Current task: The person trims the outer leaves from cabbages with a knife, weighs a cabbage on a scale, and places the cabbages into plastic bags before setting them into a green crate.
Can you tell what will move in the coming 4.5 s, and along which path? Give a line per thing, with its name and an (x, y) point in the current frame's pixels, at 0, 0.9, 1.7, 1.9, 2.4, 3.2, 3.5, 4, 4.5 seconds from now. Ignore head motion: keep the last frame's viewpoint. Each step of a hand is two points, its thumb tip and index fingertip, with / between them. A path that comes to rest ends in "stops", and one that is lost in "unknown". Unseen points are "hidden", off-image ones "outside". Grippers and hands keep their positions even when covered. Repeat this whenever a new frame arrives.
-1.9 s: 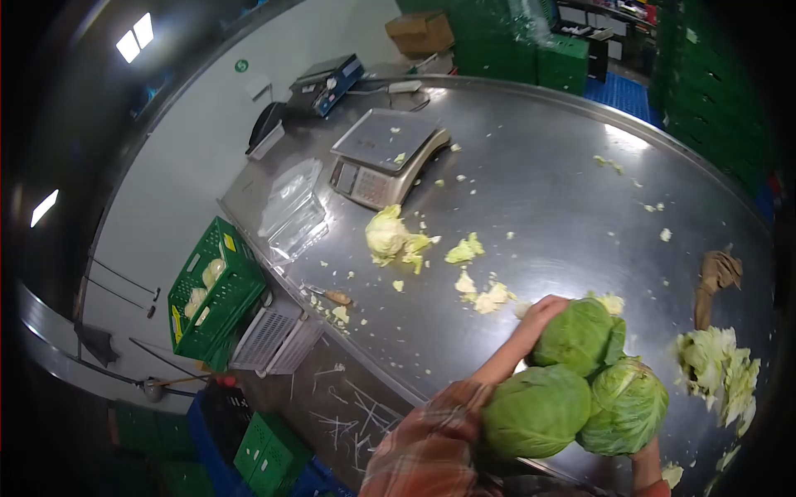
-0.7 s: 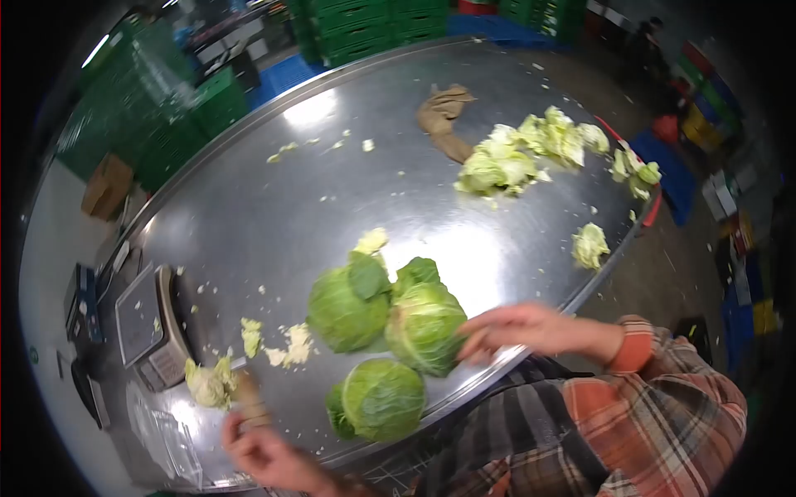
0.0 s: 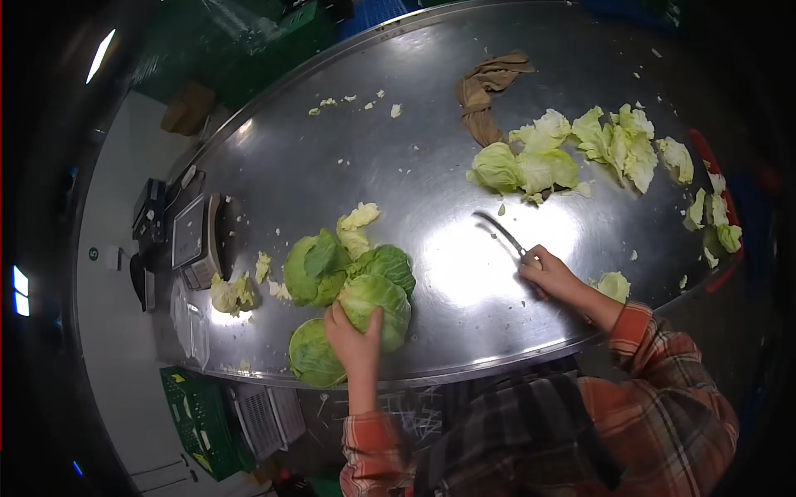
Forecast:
green cabbage: (376, 309) (434, 298) (432, 297) (449, 296) (460, 290) (434, 302) (431, 298) (437, 328) (444, 304)
knife with wooden handle: (512, 242) (478, 299) (465, 272) (485, 237) (498, 273) (467, 287) (442, 254) (471, 219) (458, 291)
left hand: (379, 317)/(340, 300) (441, 317)/(396, 279) (433, 325)/(394, 285) (432, 306)/(401, 277) (455, 304)/(418, 275) (435, 318)/(397, 288) (429, 314)/(394, 287) (434, 336)/(401, 306) (443, 317)/(409, 301)
right hand: (521, 271)/(523, 271) (483, 320)/(491, 307) (477, 298)/(461, 273) (495, 272)/(492, 247) (494, 285)/(496, 261) (466, 298)/(465, 270) (452, 268)/(455, 257) (470, 235)/(476, 223) (470, 302)/(471, 274)

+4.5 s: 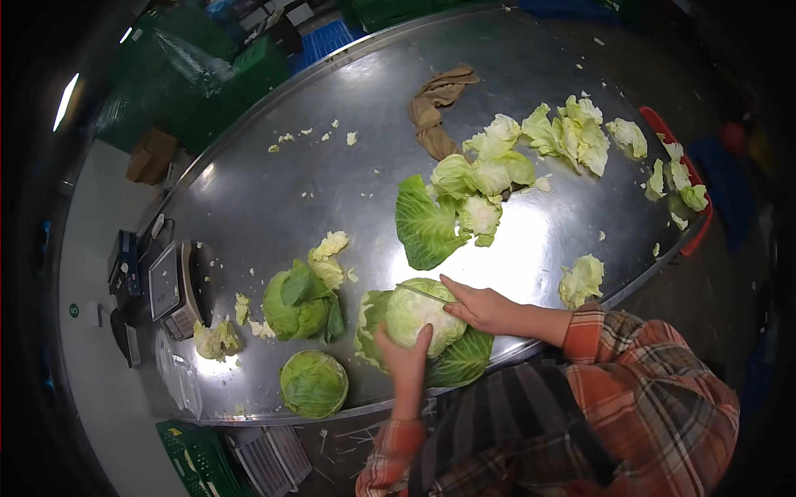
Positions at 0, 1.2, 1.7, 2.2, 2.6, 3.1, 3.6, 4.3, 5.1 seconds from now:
green cabbage: (424, 316) (424, 320) (424, 331) (443, 331) (434, 333) (424, 318) (437, 312) (427, 304) (423, 321)
knife with wooden handle: (435, 298) (454, 262) (449, 269) (443, 277) (467, 254) (455, 243) (442, 233) (424, 276) (445, 257)
left hand: (426, 328)/(389, 318) (433, 332)/(385, 318) (432, 360)/(387, 331) (465, 354)/(409, 319) (458, 369)/(429, 313) (401, 327)/(387, 317) (445, 327)/(404, 291) (435, 301)/(387, 291) (416, 336)/(376, 315)
right hand: (449, 308)/(445, 281) (462, 272)/(459, 275) (462, 272)/(466, 230) (441, 297)/(452, 295) (454, 270)/(461, 277) (455, 299)/(457, 243) (440, 258)/(443, 250) (442, 281)/(447, 279) (441, 262)/(444, 256)

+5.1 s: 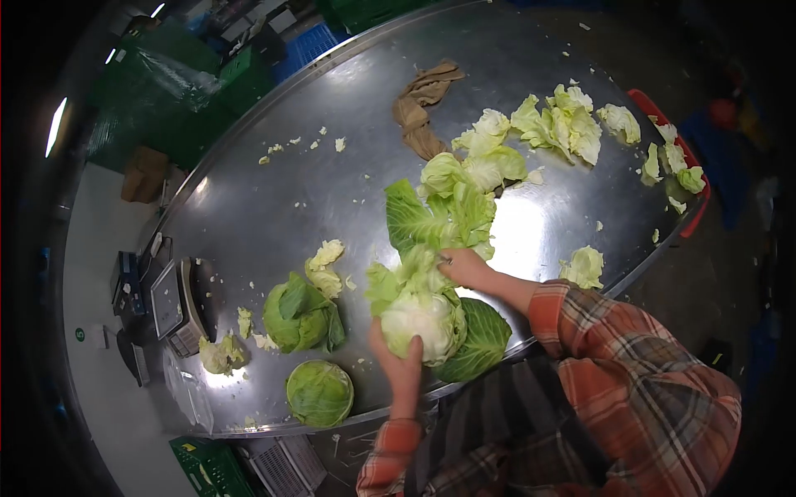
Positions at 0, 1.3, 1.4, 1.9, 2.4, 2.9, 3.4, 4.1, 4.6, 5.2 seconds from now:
green cabbage: (422, 326) (433, 348) (431, 344) (436, 333) (438, 328) (441, 317) (427, 337) (439, 314) (445, 336) (441, 347)
knife with wooden handle: (440, 258) (481, 192) (475, 200) (442, 245) (449, 318) (443, 290) (490, 245) (485, 249) (482, 252) (411, 295)
left hand: (416, 341)/(375, 323) (422, 356)/(390, 339) (403, 350)/(401, 335) (394, 337)/(400, 326) (453, 341)/(407, 325) (451, 323)/(417, 314) (430, 359)/(407, 344) (446, 320)/(418, 310) (457, 363)/(409, 322) (462, 372)/(432, 345)
right hand: (437, 264)/(440, 258) (470, 214)/(481, 194) (482, 221)/(499, 167) (442, 276)/(445, 263) (467, 325)/(461, 295) (460, 292)/(461, 290) (481, 259)/(485, 247) (443, 284)/(438, 265) (472, 278)/(474, 277) (428, 322)/(434, 309)

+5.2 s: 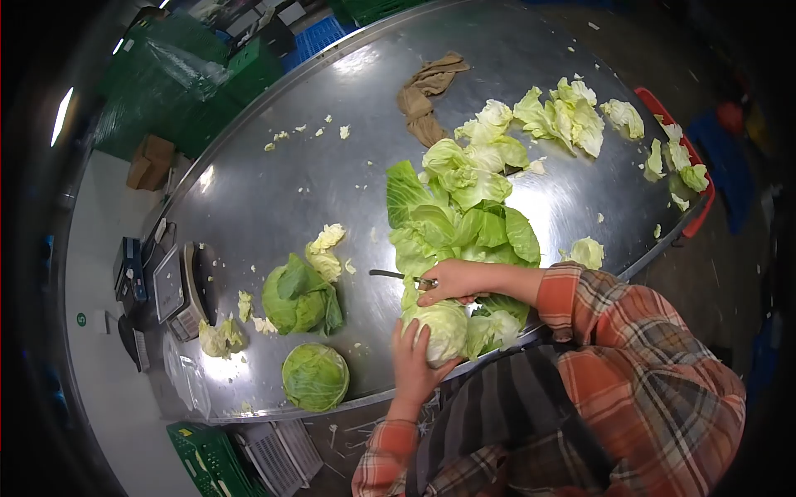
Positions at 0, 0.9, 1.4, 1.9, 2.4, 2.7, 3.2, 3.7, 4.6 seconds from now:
green cabbage: (437, 331) (434, 317) (449, 291) (450, 288) (423, 312) (426, 314) (434, 309) (439, 328) (401, 353)
knife with wooden handle: (408, 277) (439, 269) (456, 264) (448, 255) (452, 284) (443, 285) (427, 287) (450, 249) hidden
left hand: (457, 358)/(427, 327) (398, 326)/(425, 323) (450, 303)/(410, 290) (451, 299)/(412, 281) (427, 326)/(387, 322) (443, 326)/(391, 318) (455, 319)/(398, 306) (447, 357)/(402, 309) (418, 376)/(370, 349)
right hand: (424, 305)/(431, 293) (499, 182)/(508, 173) (471, 274)/(468, 261) (461, 260)/(462, 256) (454, 297)/(455, 273) (476, 264)/(480, 237) (442, 295)/(435, 269) (455, 266)/(464, 274) (458, 267)/(469, 274)

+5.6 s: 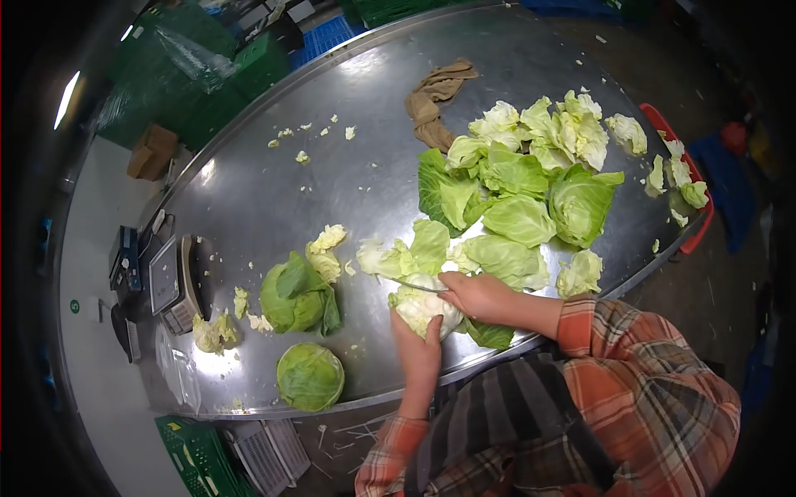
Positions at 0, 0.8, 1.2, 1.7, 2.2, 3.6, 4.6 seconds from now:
green cabbage: (427, 308) (427, 316) (436, 312) (421, 334) (418, 340) (239, 393) (273, 389)
green cabbage: (310, 376) (310, 376) (310, 376) (310, 376) (310, 376) (310, 376) (377, 360)
knife with wooden handle: (427, 290) (430, 306) (422, 265) (426, 267) (430, 268) (465, 297) hidden
pile of loose cabbage leaves: (522, 175) (522, 175) (522, 175) (522, 175) (522, 175) (522, 175) (582, 132)
left hand: (437, 319)/(395, 304) (448, 330)/(414, 312) (453, 330)/(417, 308) (436, 349)/(393, 325) (420, 355)/(384, 329) (232, 394)/(218, 396) (377, 373)/(343, 362)
right hand: (444, 296)/(449, 282) (445, 308)/(430, 272) (425, 286)/(428, 267) (456, 279)/(464, 241) (437, 283)/(438, 278) (457, 315)/(460, 293) (554, 181)/(555, 186)

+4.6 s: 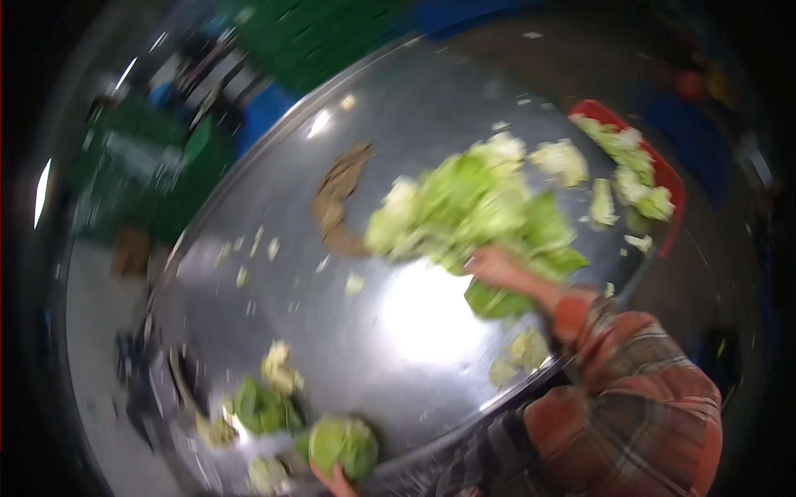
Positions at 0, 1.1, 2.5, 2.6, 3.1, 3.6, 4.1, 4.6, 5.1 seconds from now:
green cabbage: (342, 447) (361, 435) (379, 419) (381, 420) (384, 416) (385, 440) (382, 428) (380, 423) (382, 436)
knife with wooden handle: hidden (383, 418) (384, 399) (398, 361) (366, 402) (366, 382) (370, 422) (364, 420) (353, 384)
pile of loose cabbage leaves: (479, 211) (476, 230) stops
left hand: (336, 464)/(310, 456) (342, 445)/(322, 438) (365, 435)/(333, 420) (370, 437)/(338, 421) (375, 429)/(342, 420) (383, 457)/(341, 434) (373, 437)/(342, 428) (369, 433)/(339, 428) (374, 455)/(344, 448)
right hand: (462, 271)/(468, 270) (395, 427)/(392, 416) (393, 412)/(371, 382) (408, 386)/(407, 357) (378, 413)/(373, 387) (373, 395)/(376, 374) (375, 431)/(371, 403) (377, 428)/(366, 400) (359, 404)/(359, 382)

